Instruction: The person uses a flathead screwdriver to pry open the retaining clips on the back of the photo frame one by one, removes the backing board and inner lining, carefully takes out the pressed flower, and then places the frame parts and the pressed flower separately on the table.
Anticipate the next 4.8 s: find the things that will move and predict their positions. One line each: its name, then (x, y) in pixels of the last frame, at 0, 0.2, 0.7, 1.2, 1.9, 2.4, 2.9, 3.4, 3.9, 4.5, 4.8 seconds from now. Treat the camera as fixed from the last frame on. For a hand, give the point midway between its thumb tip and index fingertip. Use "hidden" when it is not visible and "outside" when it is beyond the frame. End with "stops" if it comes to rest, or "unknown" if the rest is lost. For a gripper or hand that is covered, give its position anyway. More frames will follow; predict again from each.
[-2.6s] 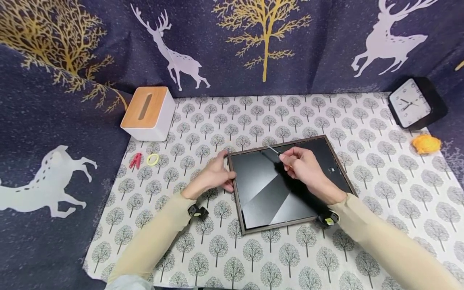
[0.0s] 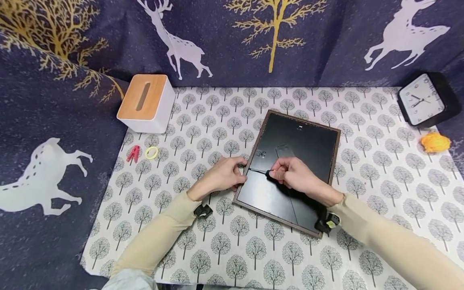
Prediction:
yellow-handled flathead screwdriver: (278, 175) (277, 175) (277, 174) (276, 175) (277, 174) (276, 174) (276, 173) (276, 173) (276, 173) (279, 172) (292, 157)
left hand: (246, 172) (246, 172) (246, 171) (247, 172) (246, 172) (247, 172) (246, 172) (246, 171) (246, 172) (246, 178) (252, 161)
right hand: (271, 177) (271, 176) (270, 176) (270, 176) (270, 176) (269, 176) (269, 175) (269, 175) (268, 175) (273, 175) (285, 159)

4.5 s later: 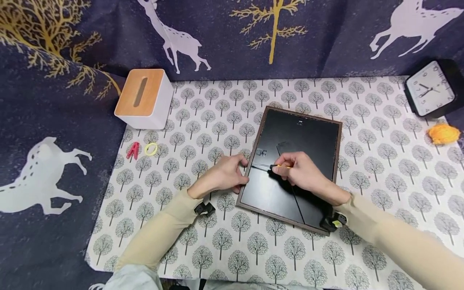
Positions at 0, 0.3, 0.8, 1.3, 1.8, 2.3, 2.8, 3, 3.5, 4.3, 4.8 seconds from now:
brown wooden photo frame: (291, 166) (294, 166) (289, 171) (288, 174) stops
black backing board with stand: (291, 166) (294, 166) (289, 171) (288, 174) stops
yellow-handled flathead screwdriver: (280, 168) (293, 152) (282, 148) (278, 149) stops
left hand: (247, 174) (252, 156) (249, 155) (247, 158) stops
right hand: (274, 171) (286, 154) (276, 150) (273, 151) stops

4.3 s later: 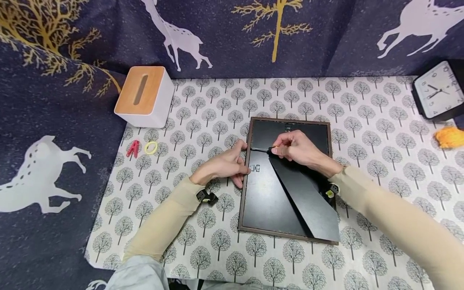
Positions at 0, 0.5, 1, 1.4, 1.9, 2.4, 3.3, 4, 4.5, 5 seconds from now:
brown wooden photo frame: (289, 176) (289, 176) (289, 176) (289, 176) (291, 175) (291, 175) (291, 176) (300, 175) (298, 173) (302, 159)
black backing board with stand: (289, 176) (289, 176) (289, 176) (289, 176) (291, 175) (291, 175) (291, 176) (300, 175) (298, 173) (302, 159)
yellow-handled flathead screwdriver: (278, 151) (277, 150) (277, 150) (280, 153) (293, 153) (300, 152) (309, 161) (288, 165) (279, 164) (278, 165)
left hand: (248, 161) (249, 162) (249, 161) (248, 158) (252, 137) (263, 119) (233, 139) (228, 181) (240, 162) (247, 169)
right hand: (273, 152) (271, 152) (271, 152) (274, 154) (286, 155) (293, 153) (301, 164) (280, 169) (273, 167) (272, 168)

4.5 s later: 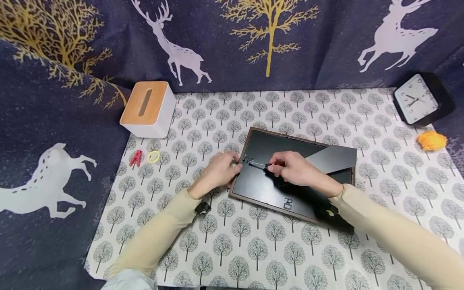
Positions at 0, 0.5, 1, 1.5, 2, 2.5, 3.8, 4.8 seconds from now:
brown wooden photo frame: (294, 176) (297, 162) stops
black backing board with stand: (294, 176) (297, 162) stops
left hand: (240, 167) (245, 174) stops

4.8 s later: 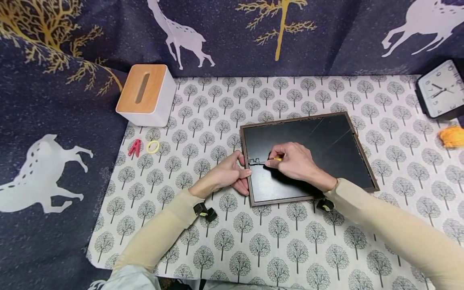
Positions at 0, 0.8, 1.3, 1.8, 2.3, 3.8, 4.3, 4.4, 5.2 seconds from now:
brown wooden photo frame: (304, 157) (305, 157) (305, 156) (306, 157) (308, 157) (307, 163) (303, 174) (303, 175) (298, 178)
black backing board with stand: (304, 157) (305, 157) (305, 156) (306, 157) (308, 157) (307, 163) (303, 174) (303, 175) (298, 178)
yellow-handled flathead screwdriver: (276, 160) (274, 160) (276, 161) (275, 160) (279, 162) (443, 178) (453, 188) (455, 190) outside
left hand: (248, 171) (249, 170) (249, 170) (249, 170) (250, 170) (247, 137) (237, 158) (236, 161) (232, 178)
right hand: (268, 164) (267, 165) (269, 165) (267, 163) (269, 165) (418, 165) unknown

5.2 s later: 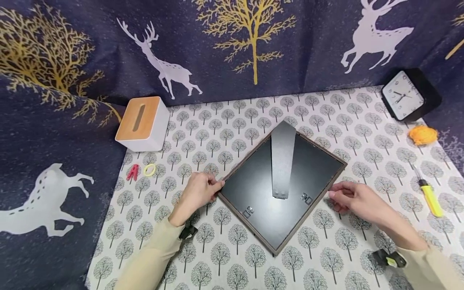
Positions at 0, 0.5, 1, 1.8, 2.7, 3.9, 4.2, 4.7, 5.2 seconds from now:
brown wooden photo frame: (281, 184) (274, 180) (273, 175) stops
black backing board with stand: (281, 184) (274, 180) (273, 175) (274, 171) (274, 172) (275, 171) (274, 169) (276, 170) (279, 170)
left hand: (221, 189) (226, 200) (232, 198) stops
right hand: (331, 196) (314, 183) (308, 176) (301, 169) (286, 183) (309, 190) (311, 205) (313, 207) (321, 205)

